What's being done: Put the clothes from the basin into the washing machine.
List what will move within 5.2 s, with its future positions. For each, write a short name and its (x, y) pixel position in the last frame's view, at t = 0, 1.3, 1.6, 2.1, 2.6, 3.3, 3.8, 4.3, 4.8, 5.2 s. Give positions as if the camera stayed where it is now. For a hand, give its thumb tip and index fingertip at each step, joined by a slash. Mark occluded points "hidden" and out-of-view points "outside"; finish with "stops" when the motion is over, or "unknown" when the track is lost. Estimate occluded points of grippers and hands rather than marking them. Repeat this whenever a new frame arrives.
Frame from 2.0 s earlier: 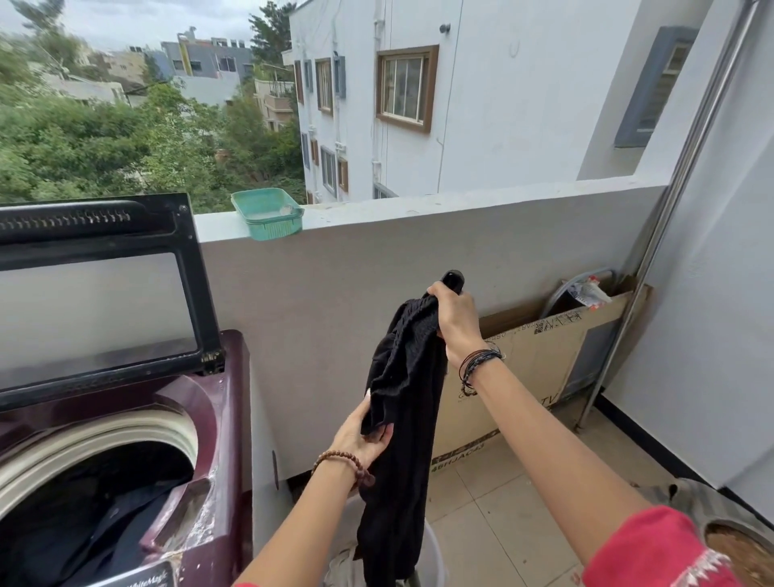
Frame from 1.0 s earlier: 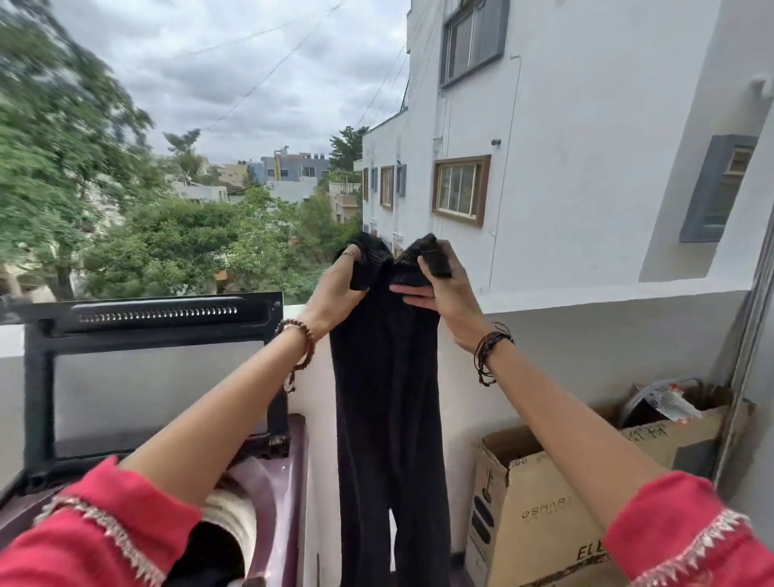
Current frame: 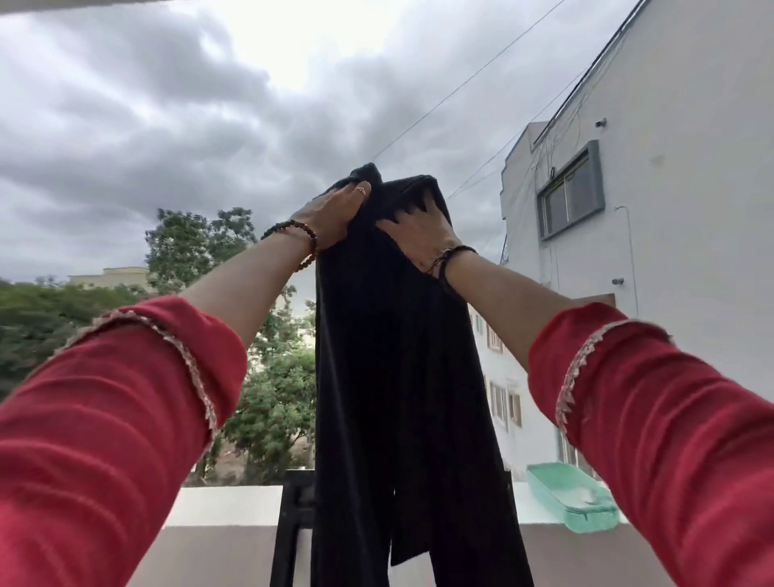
black pants: (399, 375) (390, 564) outside outside outside outside stops
left hand: (339, 211)/(362, 191) (333, 356)/(332, 370) (325, 423)/(322, 436) outside outside outside outside outside outside outside
right hand: (392, 235)/(381, 222) (393, 389)/(392, 372) (413, 412)/(427, 420) (415, 574)/(428, 562) outside outside outside outside outside outside

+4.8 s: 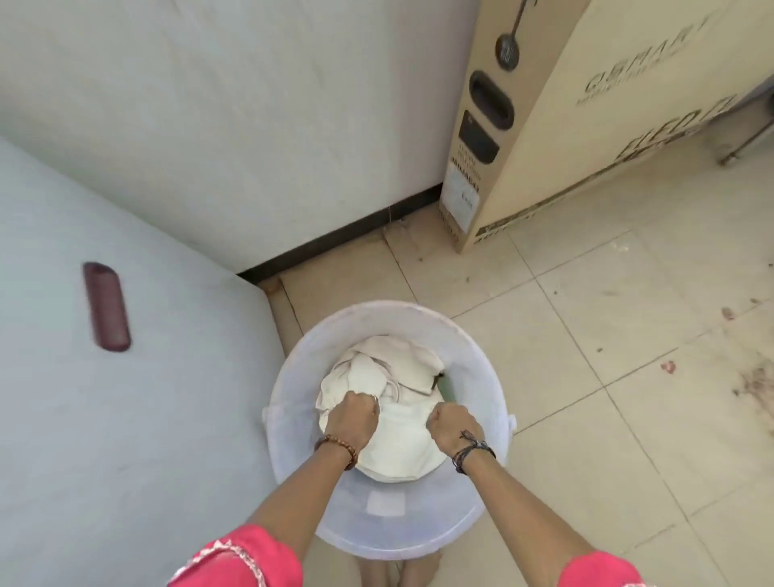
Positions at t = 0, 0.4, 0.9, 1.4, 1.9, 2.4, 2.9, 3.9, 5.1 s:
cream printed tank top: (387, 409) (387, 409) (386, 401) (451, 437) hidden hidden hidden hidden hidden
left hand: (370, 404)/(370, 409) (383, 437)/(385, 402) (400, 454)/(411, 435) (390, 417)/(415, 427) unknown
right hand: (435, 419)/(432, 427) (423, 423)/(417, 414) (431, 416)/(429, 415) (512, 367)/(491, 382) unknown

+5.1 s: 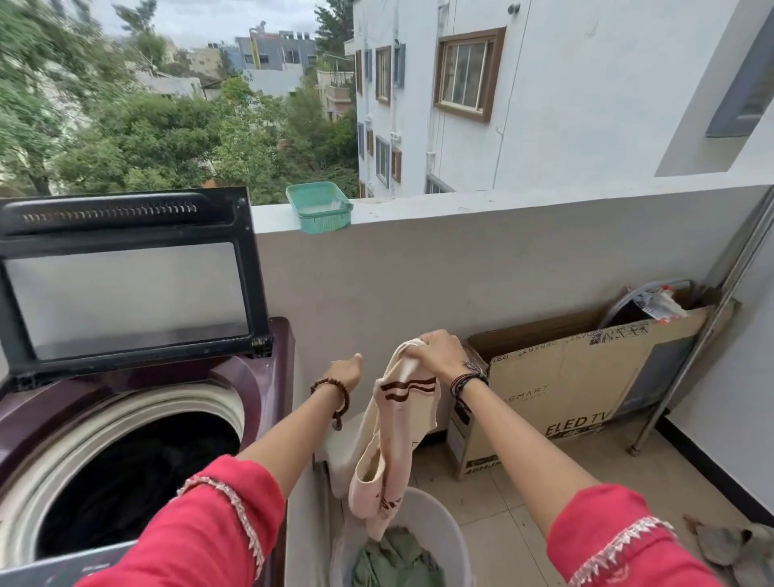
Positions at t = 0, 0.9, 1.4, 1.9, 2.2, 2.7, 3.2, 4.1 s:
cream printed tank top: (389, 430) (418, 442) (438, 448) (429, 466) (399, 426) (301, 374) (128, 304) outside
left hand: (358, 355)/(349, 373) (375, 411)/(387, 419) (438, 430)/(423, 429) (378, 363)/(376, 376) (349, 325)/(372, 318) (161, 224)/(195, 230) outside outside
right hand: (406, 349)/(424, 362) (425, 314)/(439, 326) (438, 306)/(453, 316) (440, 383)/(462, 373) (452, 328)/(455, 322) (331, 211)/(318, 208) (21, 57)/(4, 51) outside

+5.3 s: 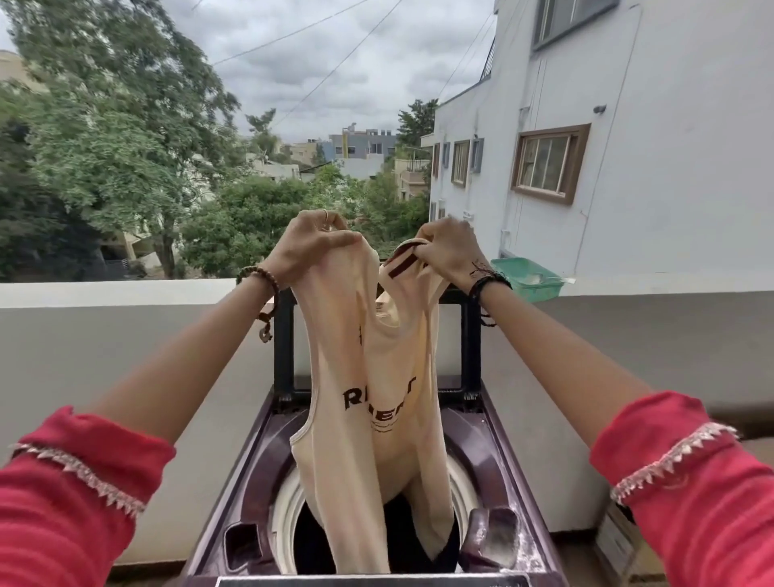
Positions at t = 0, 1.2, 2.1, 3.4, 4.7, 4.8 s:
cream printed tank top: (373, 399) (383, 529) stops
olive green pants: outside outside outside outside (674, 557) (692, 547)
left hand: (361, 234)/(350, 242) (425, 450)/(421, 456) (626, 541)/(619, 544) outside (633, 466)/(644, 461) (648, 450)/(652, 453)
right hand: (423, 248)/(415, 250) (446, 436)/(441, 442) (679, 567)/(676, 570) outside (703, 530)/(676, 518) (718, 495)/(692, 488)

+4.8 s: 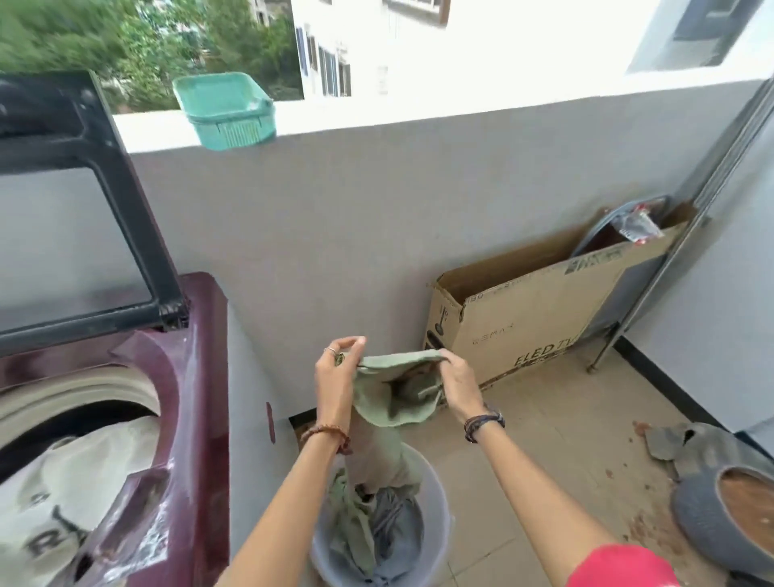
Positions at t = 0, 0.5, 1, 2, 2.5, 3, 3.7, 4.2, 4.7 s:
olive green pants: (385, 442) (374, 457) (357, 424) (350, 357) (366, 421) (357, 444) (347, 455) (377, 430) (397, 432)
left hand: (362, 337)/(366, 340) (323, 328)/(326, 340) (296, 279)/(313, 280) (353, 466)/(325, 412) (332, 358)/(334, 377) (305, 328)/(318, 322) (368, 317)/(368, 333) (347, 356)/(330, 333) (300, 290)/(291, 314)
right hand: (442, 362)/(421, 360) (393, 311)/(429, 317) (456, 314)/(445, 305) (324, 185)/(324, 180) (395, 340)/(408, 320) (404, 350)/(391, 342) (366, 386)/(372, 344) (387, 336)/(367, 341) (443, 350)/(425, 364)

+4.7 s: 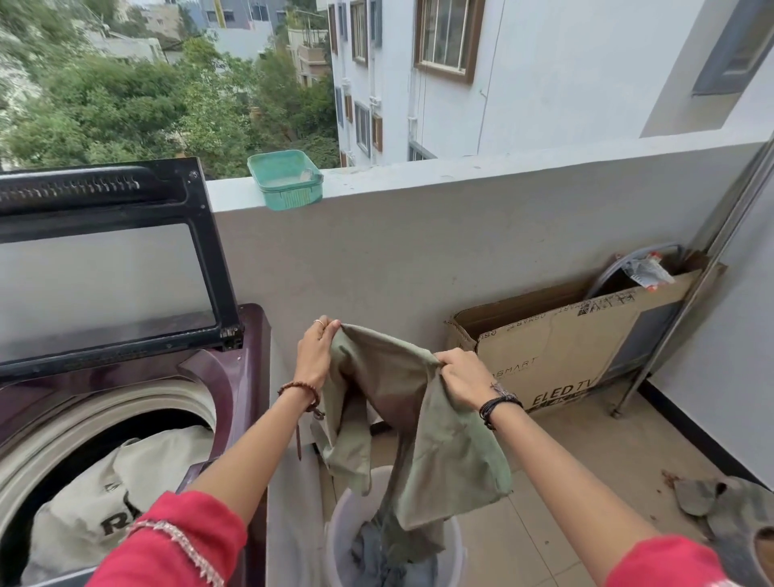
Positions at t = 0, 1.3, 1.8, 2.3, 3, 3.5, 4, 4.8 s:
olive green pants: (409, 436) (406, 445) (380, 460) (390, 441) (346, 408) (181, 328) outside outside
left hand: (337, 321)/(330, 340) (395, 404)/(400, 408) (390, 355)/(394, 372) (353, 366)/(368, 368) (239, 252)/(241, 260) outside unknown
right hand: (450, 375)/(434, 385) (406, 343)/(398, 340) (403, 387)/(400, 370) (418, 348)/(415, 349) (414, 280)/(420, 302) (159, 41)/(160, 93) unknown

